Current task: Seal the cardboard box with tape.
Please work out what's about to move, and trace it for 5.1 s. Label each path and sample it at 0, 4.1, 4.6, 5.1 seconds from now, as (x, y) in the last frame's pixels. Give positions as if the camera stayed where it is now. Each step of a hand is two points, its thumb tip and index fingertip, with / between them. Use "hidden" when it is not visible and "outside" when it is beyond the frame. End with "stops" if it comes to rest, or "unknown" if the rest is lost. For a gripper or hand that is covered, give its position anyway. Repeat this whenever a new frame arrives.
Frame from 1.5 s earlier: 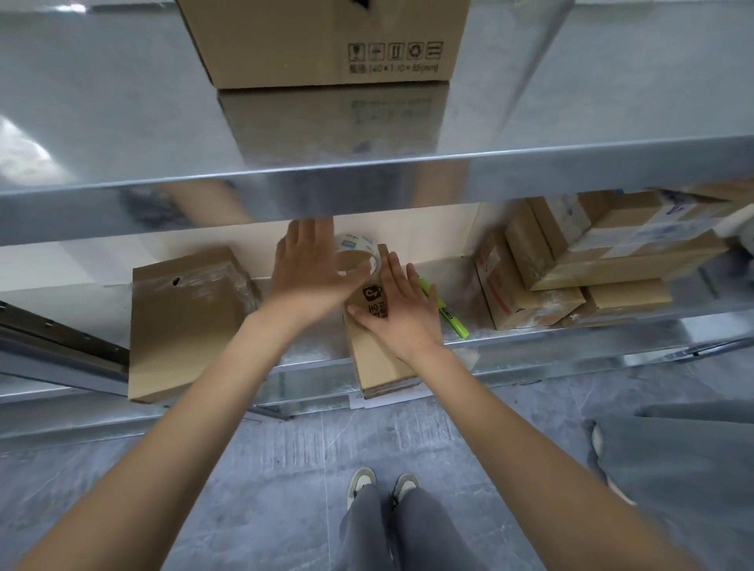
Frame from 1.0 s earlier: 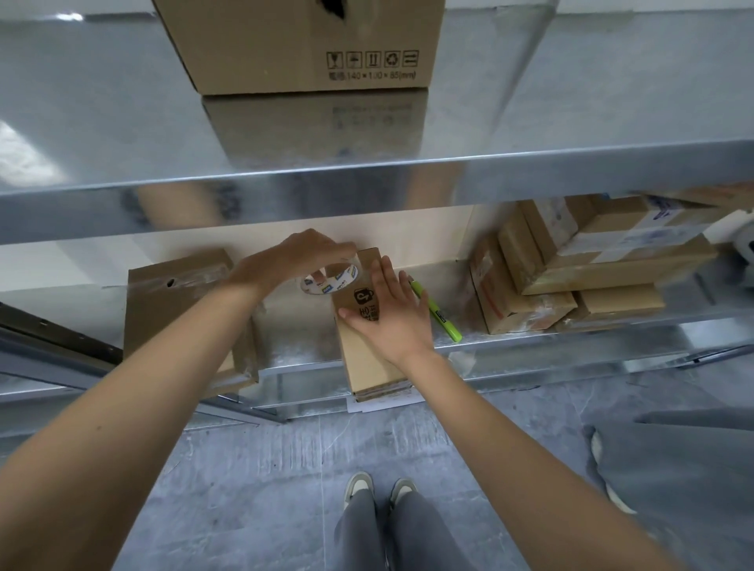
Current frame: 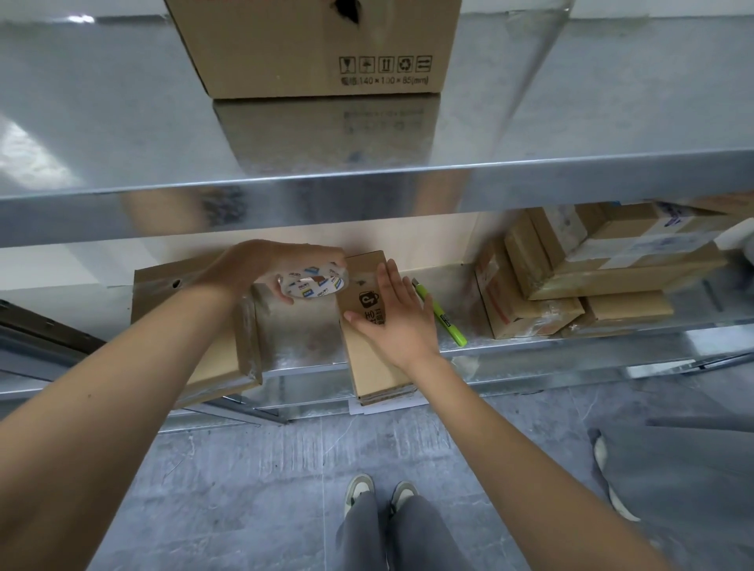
long cardboard box with black logo: (377, 336) (381, 328) (375, 325) (403, 328)
roll of clear tape: (312, 280) hidden (285, 293) (290, 313)
right hand: (350, 311)/(383, 262) (335, 329)/(381, 265) (348, 319)/(379, 268) (377, 339)/(382, 277)

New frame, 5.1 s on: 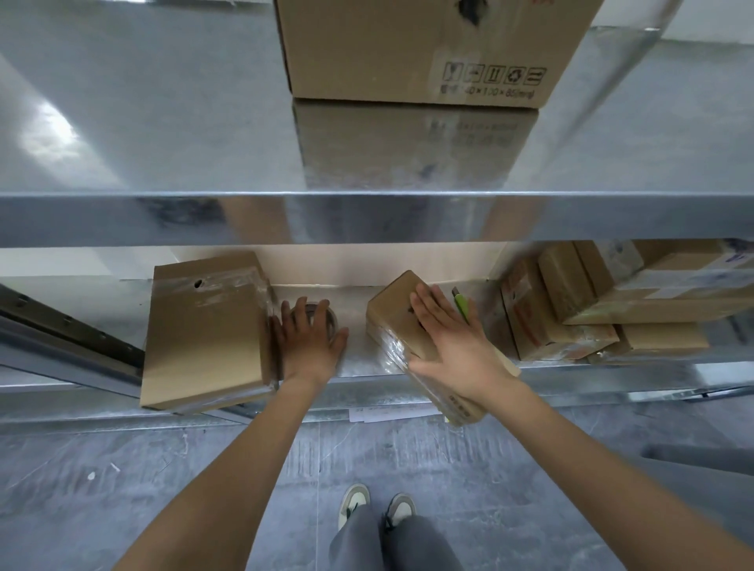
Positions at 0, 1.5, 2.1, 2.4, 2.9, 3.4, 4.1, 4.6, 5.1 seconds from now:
long cardboard box with black logo: (434, 345) (434, 330) (423, 346) (429, 340) (430, 342) (424, 343) (433, 338) (428, 357) (426, 351)
left hand: (343, 329)/(323, 304) (367, 298)/(380, 305) (364, 305)/(358, 292) (361, 312)/(370, 309) (359, 308)/(364, 300) (355, 309)/(375, 307) (361, 300)/(370, 296) (359, 296)/(371, 323) (356, 317)/(367, 313)
right hand: (406, 355)/(413, 291) (445, 361)/(471, 285) (445, 306)/(471, 276) (366, 355)/(384, 300) (384, 419)/(384, 354) (456, 312)/(476, 309) (384, 376)/(385, 325) (445, 332)/(448, 324) (386, 327)/(388, 294)

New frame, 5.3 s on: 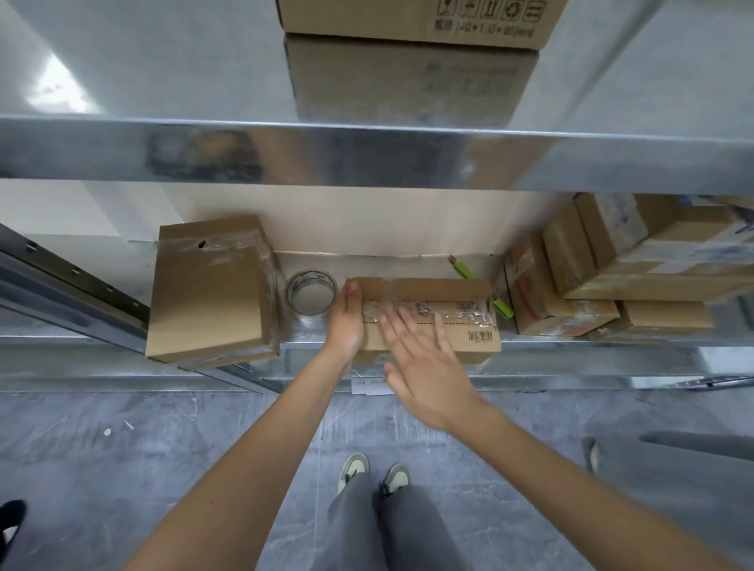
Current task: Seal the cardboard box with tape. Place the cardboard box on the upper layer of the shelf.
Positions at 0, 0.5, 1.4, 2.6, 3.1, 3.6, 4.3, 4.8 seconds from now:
long cardboard box with black logo: (422, 319) (423, 317) (453, 348) (721, 14) outside outside outside outside
wide cardboard box with small hole: (214, 292) (214, 292) (214, 292) (214, 292) (214, 292) (214, 292) (214, 292) (211, 314)
left hand: (354, 284)/(354, 280) (326, 294)/(344, 290) (371, 380)/(378, 354) unknown
right hand: (387, 360)/(385, 313) (504, 310)/(502, 300) (580, 372)/(559, 369) unknown

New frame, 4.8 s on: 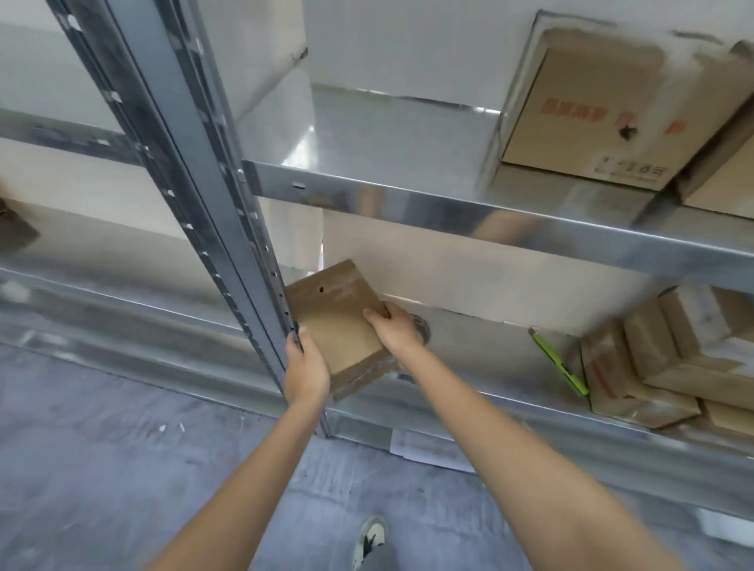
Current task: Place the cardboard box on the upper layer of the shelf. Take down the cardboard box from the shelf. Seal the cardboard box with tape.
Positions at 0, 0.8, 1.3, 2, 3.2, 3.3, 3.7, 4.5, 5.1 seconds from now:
roll of clear tape: (419, 331) (419, 331) (419, 331) (407, 334) (436, 323) (439, 324) (449, 332) (478, 363) (474, 414)
wide cardboard box with small hole: (342, 327) (518, 364) (513, 358) (500, 353) stops
left hand: (299, 328)/(294, 330) (493, 376)/(496, 396) (493, 379)/(494, 403) (399, 354)/(404, 347) (427, 337)/(430, 337) (432, 338)/(433, 340) (444, 335)/(448, 343) (475, 374)/(478, 377) (477, 378)/(478, 416)
right hand: (365, 307)/(370, 310) (535, 342)/(522, 331) (524, 328)/(520, 310) (530, 350)/(559, 339) (457, 304)/(447, 302) (456, 307)/(450, 306) (468, 298)/(457, 300) (492, 322)/(488, 315) (493, 305)/(491, 300)

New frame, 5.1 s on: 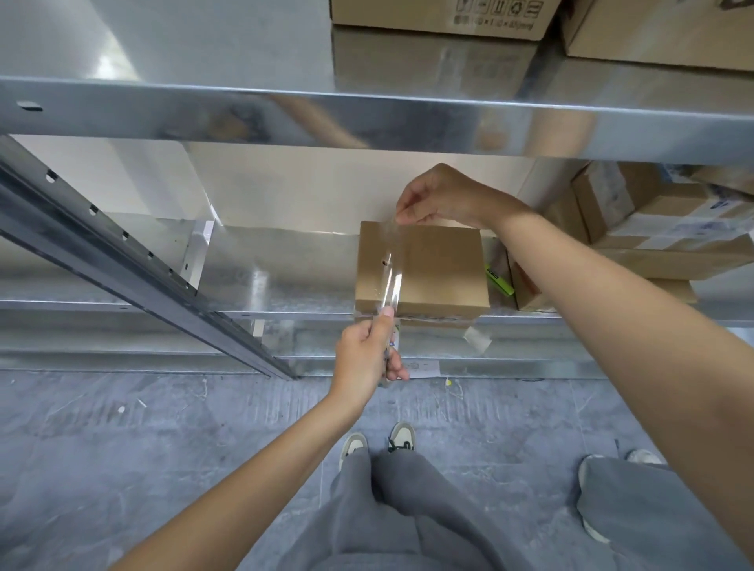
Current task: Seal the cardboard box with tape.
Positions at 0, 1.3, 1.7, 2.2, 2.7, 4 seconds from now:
roll of clear tape: (390, 344) (379, 315) (378, 319) (381, 325) (381, 332) (368, 334)
left hand: (388, 307)/(394, 345) (379, 290)/(391, 317) (378, 291)/(389, 319) (382, 294)/(394, 322) (385, 305)/(368, 294) (386, 308)/(374, 272)
right hand: (399, 223)/(396, 218) (395, 212)/(396, 207) (391, 215)/(392, 209) (391, 217)/(392, 211) (388, 221)/(387, 218) (401, 251)/(399, 213)

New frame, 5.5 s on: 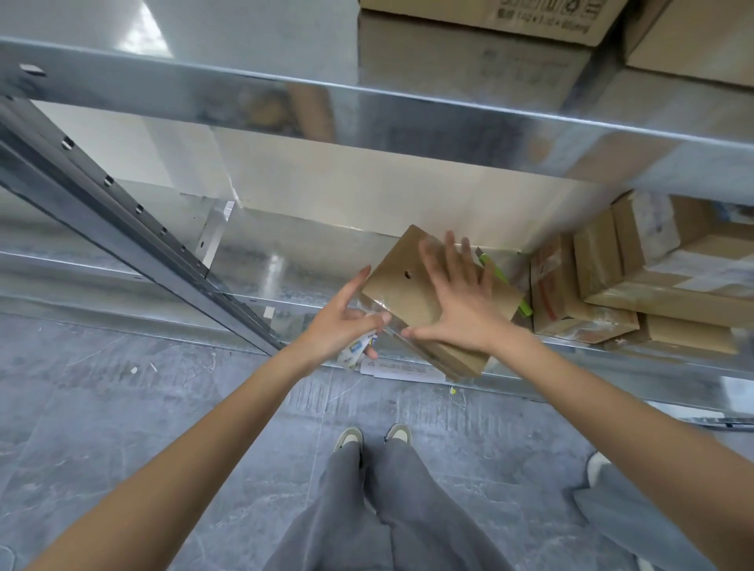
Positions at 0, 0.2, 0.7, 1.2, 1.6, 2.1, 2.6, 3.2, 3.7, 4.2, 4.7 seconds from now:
roll of clear tape: (360, 344) (365, 324) (348, 246) (393, 237) (339, 226) (313, 236) (309, 246) (317, 254) (336, 261) (370, 234) (408, 245)
wide cardboard box with small hole: (439, 304) (439, 301) (374, 309) (395, 306) (388, 298) (389, 297) (385, 295) (391, 297) (401, 299) (386, 300) (407, 308)
left hand: (392, 315)/(373, 265) (386, 339)/(348, 288) (330, 253)/(341, 246) (361, 235)/(364, 226) (300, 215)/(305, 202) (290, 234)/(291, 231) (320, 249)/(330, 254) (333, 258)/(348, 262) (349, 262)/(356, 275) (345, 230)/(346, 228) (382, 239)/(380, 230)
right hand: (401, 332)/(421, 244) (403, 326)/(425, 244) (379, 286)/(406, 264) (383, 282)/(430, 230) (373, 280)/(420, 227) (374, 279)/(420, 227) (373, 279)/(419, 228) (345, 277)/(366, 229) (364, 284)/(415, 226) (414, 275)/(437, 250) (409, 277)/(442, 246)

